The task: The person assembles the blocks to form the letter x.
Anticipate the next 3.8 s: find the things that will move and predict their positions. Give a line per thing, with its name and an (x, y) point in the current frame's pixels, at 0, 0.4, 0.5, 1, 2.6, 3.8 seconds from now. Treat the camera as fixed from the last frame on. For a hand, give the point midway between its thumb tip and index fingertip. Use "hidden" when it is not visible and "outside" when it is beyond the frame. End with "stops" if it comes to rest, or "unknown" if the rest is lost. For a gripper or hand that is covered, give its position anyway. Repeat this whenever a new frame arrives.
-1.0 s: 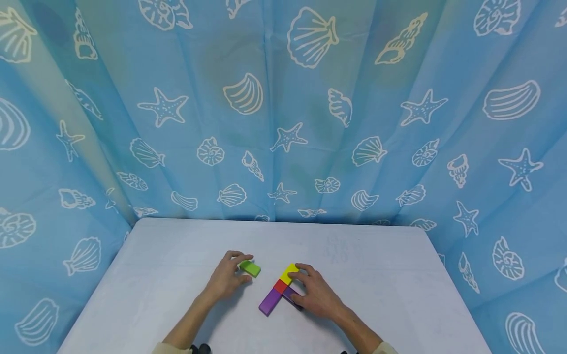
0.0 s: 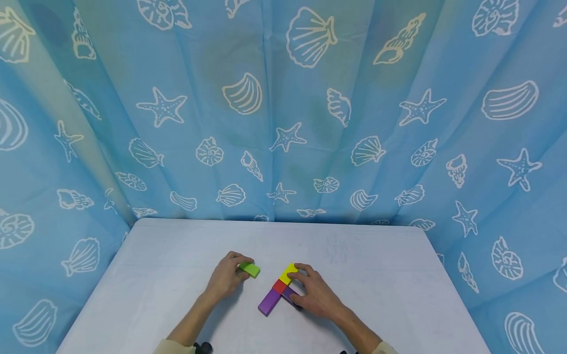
green rectangular block: (250, 268) (250, 268) (250, 268) (256, 271) (267, 277) (267, 277)
left hand: (256, 265) (256, 264) (256, 265) (262, 267) (274, 273) (275, 273)

